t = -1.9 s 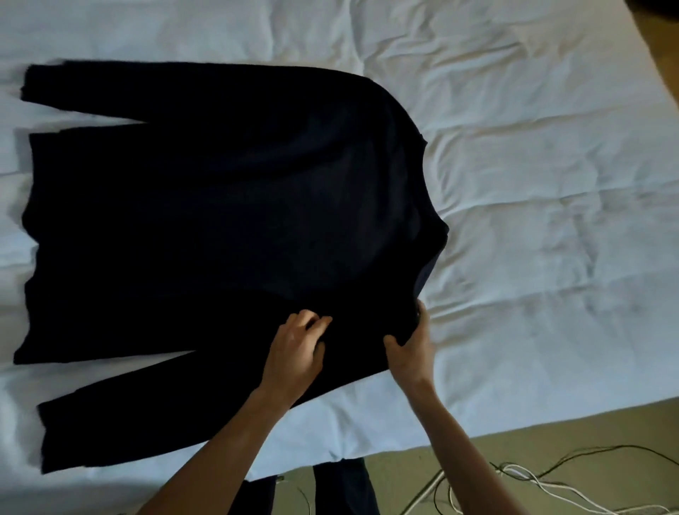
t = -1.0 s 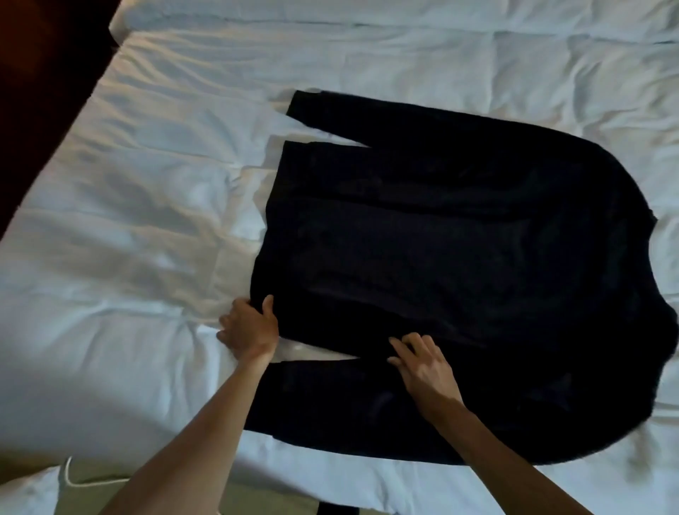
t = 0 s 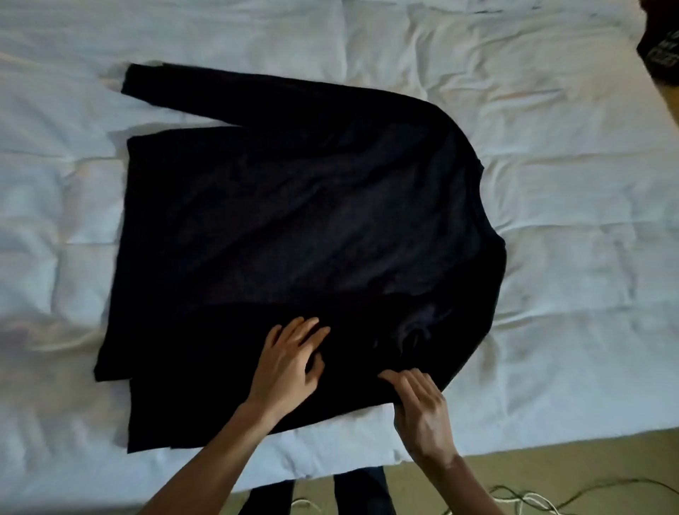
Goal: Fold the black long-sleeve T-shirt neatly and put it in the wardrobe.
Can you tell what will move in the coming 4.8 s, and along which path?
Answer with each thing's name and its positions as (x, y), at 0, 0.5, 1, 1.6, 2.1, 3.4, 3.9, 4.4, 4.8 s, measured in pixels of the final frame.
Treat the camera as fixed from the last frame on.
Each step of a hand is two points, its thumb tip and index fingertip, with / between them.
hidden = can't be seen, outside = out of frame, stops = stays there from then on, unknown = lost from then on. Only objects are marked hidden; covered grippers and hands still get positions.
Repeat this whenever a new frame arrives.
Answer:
black long-sleeve T-shirt: (308, 244) (309, 244) (306, 237) (310, 210) (314, 201) (323, 198) (328, 223) (337, 216) (340, 219)
left hand: (316, 355)/(324, 330) (362, 357)/(379, 334) (409, 282)/(403, 271) (400, 203)/(391, 178) (400, 205)/(391, 180) (366, 109)/(367, 97) (277, 140)/(267, 139) (239, 130)/(226, 130) (193, 130)/(175, 119)
right hand: (400, 379)/(386, 376) (454, 387)/(435, 370) (457, 293)/(442, 274) (451, 150)/(466, 146) (444, 137)/(455, 122) (394, 175)/(399, 146) (380, 154)/(385, 130) (291, 188)/(289, 159) (291, 190)/(290, 161)

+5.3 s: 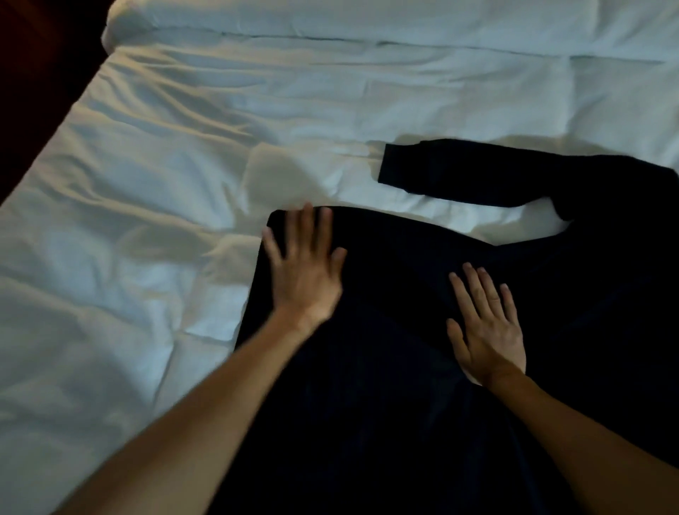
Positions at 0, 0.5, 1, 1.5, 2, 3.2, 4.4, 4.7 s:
black long-sleeve T-shirt: (488, 356) (488, 356) (488, 356) (427, 365) (451, 376) (533, 457) (505, 480) (505, 480)
left hand: (338, 248)/(319, 212) (312, 359)/(287, 321) (552, 445)/(520, 385) (561, 441)/(535, 384) (558, 441)/(541, 387) outside/(562, 491) outside outside
right hand: (451, 319)/(459, 276) (455, 316)/(461, 274) (649, 386)/(673, 344) outside outside outside outside outside

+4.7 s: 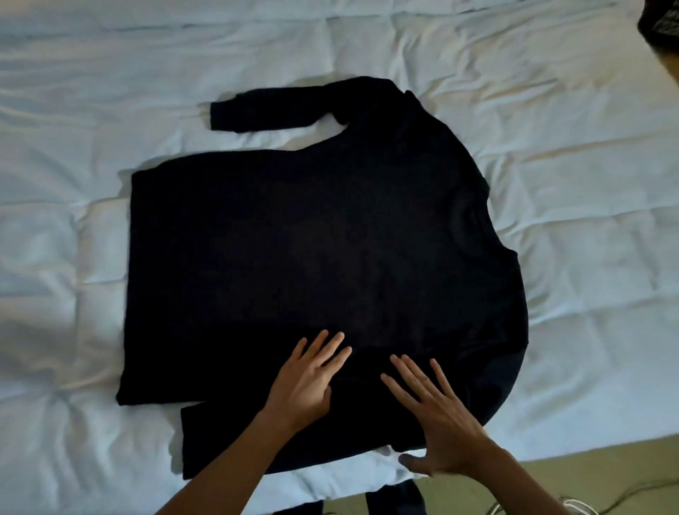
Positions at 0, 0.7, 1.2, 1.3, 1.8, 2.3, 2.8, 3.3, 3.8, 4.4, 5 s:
black long-sleeve T-shirt: (318, 265) (322, 263) (310, 241) (308, 242) (316, 236) (329, 226) (311, 226) (311, 230) stops
left hand: (329, 383)/(347, 352) (340, 345)/(346, 347) (328, 293)/(335, 287) (331, 291)/(336, 287) (312, 313)/(312, 307) (167, 330)/(171, 321) (123, 335)/(118, 325) (195, 312)/(178, 295) (307, 320)/(302, 288) (359, 279)/(353, 273) (346, 264)/(345, 269)
right hand: (397, 459)/(385, 372) (457, 363)/(443, 342) (439, 269)/(456, 231) (455, 267)/(476, 235) (368, 310)/(367, 272) (300, 327)/(304, 293) (300, 284)/(293, 285) (360, 283)/(352, 270) (396, 308)/(414, 281) (417, 271)/(425, 250) (431, 210)/(439, 201)

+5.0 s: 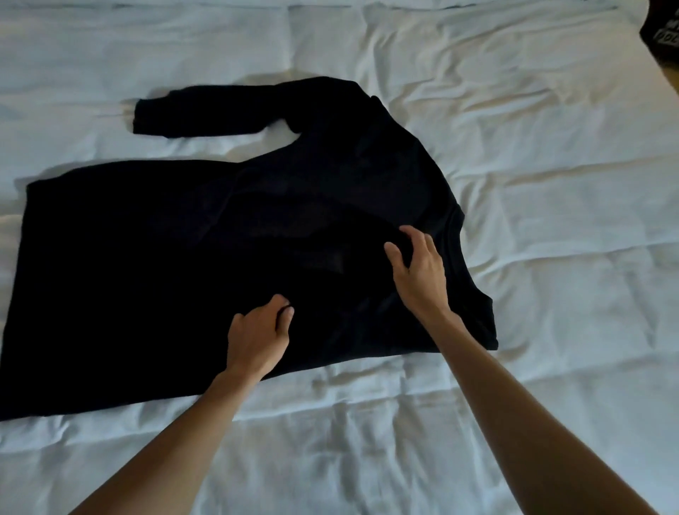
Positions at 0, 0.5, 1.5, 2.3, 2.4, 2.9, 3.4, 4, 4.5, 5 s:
black long-sleeve T-shirt: (244, 265) (242, 265) (259, 267) (257, 266) (256, 263) (249, 269) (246, 272) (246, 273) (254, 274) (252, 271)
left hand: (286, 305)/(286, 310) (292, 311)/(285, 313) (278, 216)/(247, 198) (241, 247)/(257, 254) (227, 296)/(248, 277) (227, 255)/(237, 314) (213, 251)/(228, 268) (161, 267)/(161, 263) (119, 272)/(112, 253) (97, 320)/(96, 323)
right hand: (390, 244)/(402, 231) (435, 304)/(442, 303) (327, 325)/(354, 283) (327, 328)/(353, 287) (327, 328)/(350, 299) (328, 323)/(351, 298) (337, 301)/(347, 301) (350, 302)/(335, 294) (338, 315)/(329, 307) (326, 332)/(323, 322)

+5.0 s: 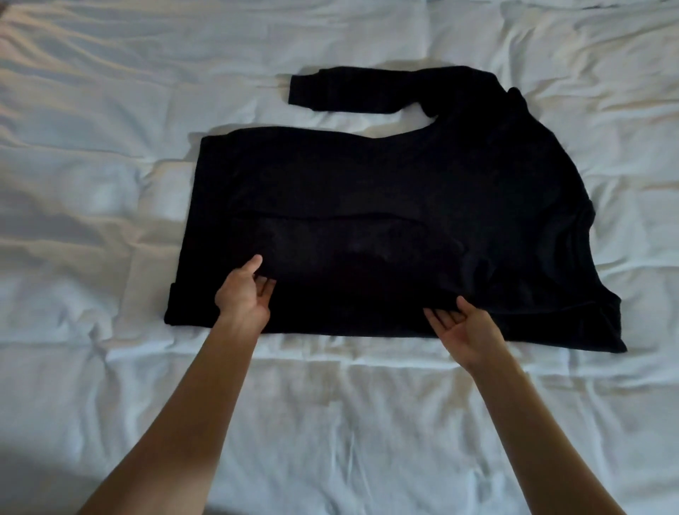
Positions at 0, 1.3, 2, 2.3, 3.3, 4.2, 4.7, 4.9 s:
black long-sleeve T-shirt: (393, 234) (369, 228) (383, 243) (376, 259) (376, 259) (392, 256) (382, 265) (385, 265)
left hand: (265, 254)/(259, 258) (385, 154)/(382, 139) (381, 181)/(389, 174) (348, 214)/(357, 189) (351, 161)/(350, 129) (406, 42)/(408, 61) (228, 165)/(260, 170) (272, 188)/(243, 183)
right hand: (451, 301)/(443, 293) (507, 136)/(507, 117) (561, 183)/(555, 172) (504, 226)/(525, 181) (462, 171)/(483, 137) (467, 220)/(485, 190) (485, 255)/(487, 243) (457, 248)/(454, 224)

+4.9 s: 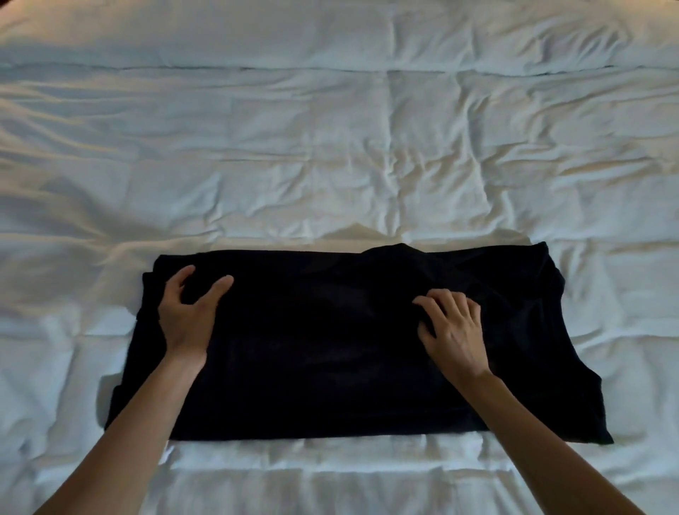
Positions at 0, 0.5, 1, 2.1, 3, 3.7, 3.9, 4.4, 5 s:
black long-sleeve T-shirt: (355, 340) (361, 344) (364, 341) (395, 344) (407, 347) (413, 332) (403, 350) (480, 335) (466, 326)
left hand: (225, 278)/(198, 270) (177, 303)/(181, 303) (179, 317)/(163, 305) (262, 251)/(247, 251) (255, 274)/(287, 258) (231, 311)/(260, 303) (253, 312)/(252, 302) (542, 253)/(529, 232) (557, 401)/(541, 320)
right hand: (426, 326)/(421, 302) (425, 341)/(403, 315) (383, 367)/(367, 334) (280, 404)/(284, 377) (274, 419)/(316, 370) (280, 418)/(291, 394) (317, 436)/(304, 441) (591, 389)/(576, 386) (613, 398)/(603, 408)

